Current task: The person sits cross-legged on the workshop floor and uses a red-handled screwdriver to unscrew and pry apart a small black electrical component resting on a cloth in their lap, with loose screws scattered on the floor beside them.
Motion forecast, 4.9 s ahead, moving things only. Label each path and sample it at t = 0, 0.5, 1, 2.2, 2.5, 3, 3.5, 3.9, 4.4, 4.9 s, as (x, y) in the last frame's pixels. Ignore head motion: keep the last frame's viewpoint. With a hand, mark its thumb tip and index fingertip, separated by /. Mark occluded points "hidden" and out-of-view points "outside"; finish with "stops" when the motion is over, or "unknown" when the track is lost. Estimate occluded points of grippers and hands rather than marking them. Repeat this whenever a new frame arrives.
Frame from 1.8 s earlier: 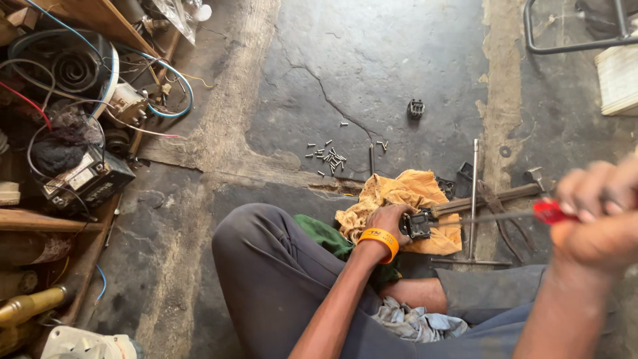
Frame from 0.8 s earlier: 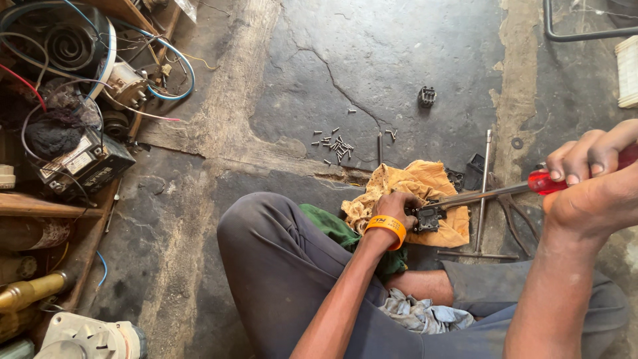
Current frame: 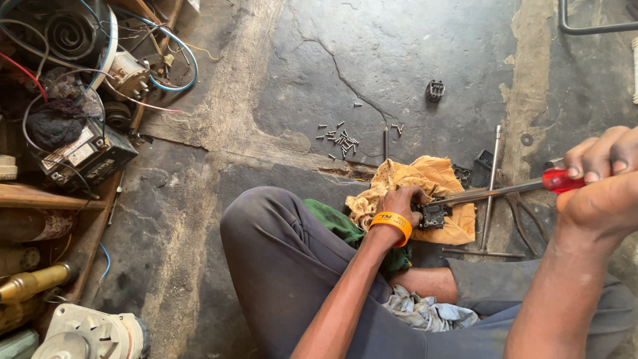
red-handled screwdriver: (548, 181) (514, 171) (511, 172) (527, 189) (508, 187) (484, 180) (469, 157) (480, 140) stops
black electrical contactor block: (430, 215) (428, 213) (430, 212) (431, 212) (431, 213) (435, 202) (430, 213) stops
left hand: (419, 215)/(421, 200) (424, 227)/(415, 205) (423, 224)/(413, 207) (422, 223)/(416, 204) (414, 220)/(414, 207) (424, 199)/(427, 179) (427, 208)/(425, 187) (429, 197)/(429, 190) (430, 200)/(432, 196) (429, 202)/(431, 197)
right hand: outside/(615, 179) (592, 118)/(565, 122) (566, 170)/(507, 154) (541, 186)/(579, 180) (554, 208)/(515, 193) (502, 201)/(482, 167) (504, 130)/(505, 113) (514, 98)/(514, 77) (515, 83)/(515, 67) (519, 85)/(519, 70)

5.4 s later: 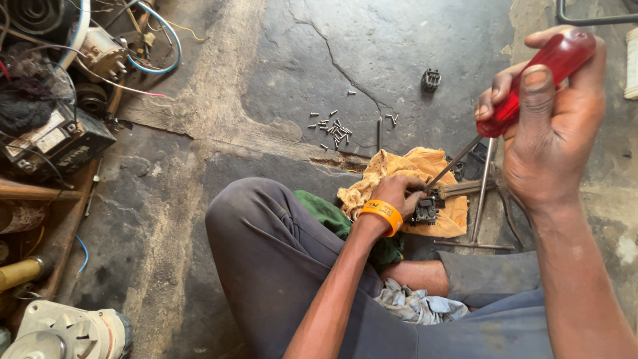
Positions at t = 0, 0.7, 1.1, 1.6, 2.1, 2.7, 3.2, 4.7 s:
red-handled screwdriver: (485, 129) (481, 135) (484, 133) (486, 132) (501, 147) (506, 151) (522, 166) (519, 177)
left hand: (421, 194)/(424, 190) (421, 195)/(426, 191) (421, 195)/(426, 191) (422, 194)/(425, 189) (426, 197)/(428, 187) (405, 210)/(409, 200) (405, 207)/(412, 198) (408, 213)/(409, 199)
right hand: (527, 84)/(529, 63) (527, 93)/(527, 70) (532, 89)/(531, 68) (529, 85)/(527, 74) (530, 102)/(558, 90) (545, 142)/(548, 142) (540, 186)/(551, 145) (558, 193)/(526, 163)

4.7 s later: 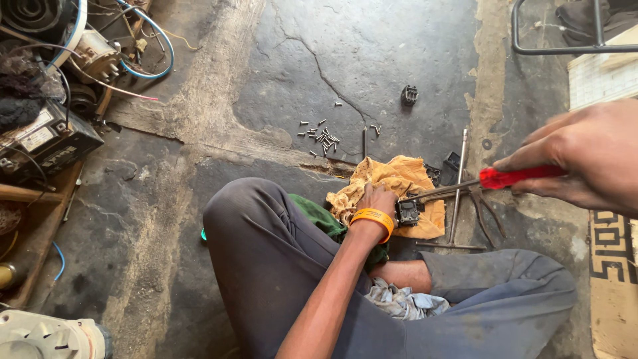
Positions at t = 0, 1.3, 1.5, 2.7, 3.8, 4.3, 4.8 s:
red-handled screwdriver: (488, 179) (488, 181) (493, 177) (488, 182) (477, 164) (461, 167) (468, 163)
right hand: (522, 192)/(494, 167) (517, 197)/(484, 151) (522, 186)/(527, 168) (500, 192)/(492, 159) (472, 163)/(496, 146) (448, 167)/(468, 144) (431, 177)/(448, 157)

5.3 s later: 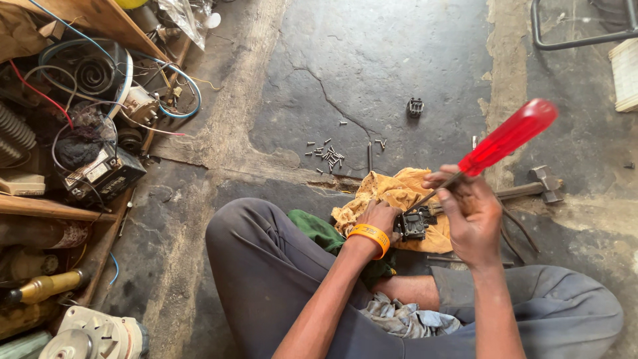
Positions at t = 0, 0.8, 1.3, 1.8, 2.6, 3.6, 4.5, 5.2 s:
red-handled screwdriver: (469, 168) (481, 167) (487, 165) (521, 178) (551, 165) (547, 160) (449, 167) (453, 164)
black electrical contactor block: (411, 224) (409, 226) (408, 226) (409, 227) (406, 218) (396, 218) (401, 221) (403, 222)
left hand: (397, 237)/(398, 214) (401, 220)/(404, 211) (399, 219)/(401, 211) (406, 217)/(397, 215) (397, 211)/(386, 202) (372, 176)/(363, 174) (392, 213)/(395, 205) (396, 210)/(399, 202)
right hand: (439, 193)/(445, 168) (437, 192)/(447, 171) (441, 195)/(447, 169) (468, 192)/(477, 167) (484, 186)/(497, 161) (482, 183)/(492, 161) (421, 190)/(419, 176) (422, 186)/(425, 165)

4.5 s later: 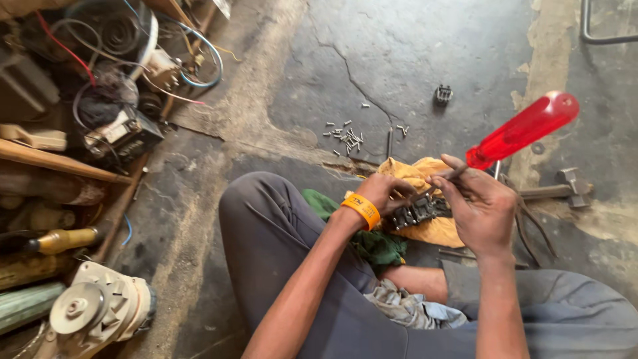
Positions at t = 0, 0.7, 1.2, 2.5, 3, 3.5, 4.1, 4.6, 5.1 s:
red-handled screwdriver: (477, 159) (482, 156) (479, 157) (491, 145) (489, 162) (476, 153) (480, 151) (487, 149) (488, 145)
left hand: (407, 202)/(411, 194) (412, 199)/(416, 192) (405, 220)/(403, 198) (413, 208)/(414, 202) (412, 212)/(411, 207) (415, 206)/(415, 200) (425, 205)/(415, 200) (427, 206)/(422, 204) (426, 203)/(421, 201)
right hand: (443, 181)/(443, 166) (445, 176)/(452, 155) (442, 177)/(446, 158) (457, 184)/(479, 140) (505, 146)/(558, 115) (477, 151)/(571, 102) (487, 151)/(574, 103) (496, 141)/(554, 94) (500, 142)/(550, 97)

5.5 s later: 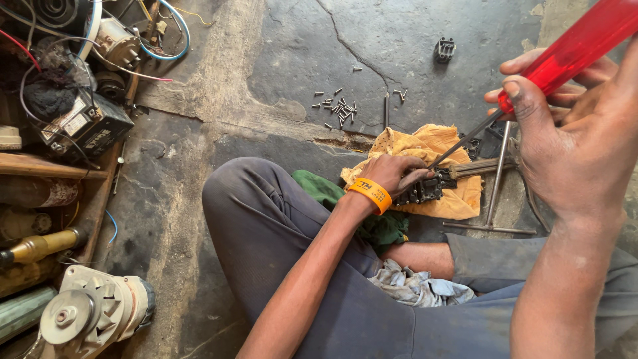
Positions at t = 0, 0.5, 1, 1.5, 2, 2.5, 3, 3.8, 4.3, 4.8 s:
red-handled screwdriver: (507, 104) (504, 102) (501, 117) (494, 124) (476, 140) (472, 124) (483, 139) (508, 105) (506, 97) (485, 101)
black electrical contactor block: (422, 187) (422, 187) (422, 184) (428, 180) (430, 182) (430, 182) (431, 181) (428, 180) (431, 173) (428, 170)
left hand: (429, 172)/(426, 169) (428, 172)/(423, 170) (425, 170)/(421, 165) (408, 183)/(420, 163) (410, 180)/(424, 167) (421, 172)/(424, 165) (419, 186)/(419, 165) (409, 180)/(415, 172) (408, 180)/(409, 174) (411, 177)/(410, 167)
right hand: (522, 93)/(581, 46) (512, 85)/(555, 55) (510, 96)/(582, 39) (494, 139)/(519, 88) (492, 152)/(488, 93) (462, 135)/(499, 71) (617, 57)/(569, 67) (585, 84)/(572, 118) (574, 60)/(560, 70) outside/(543, 58)

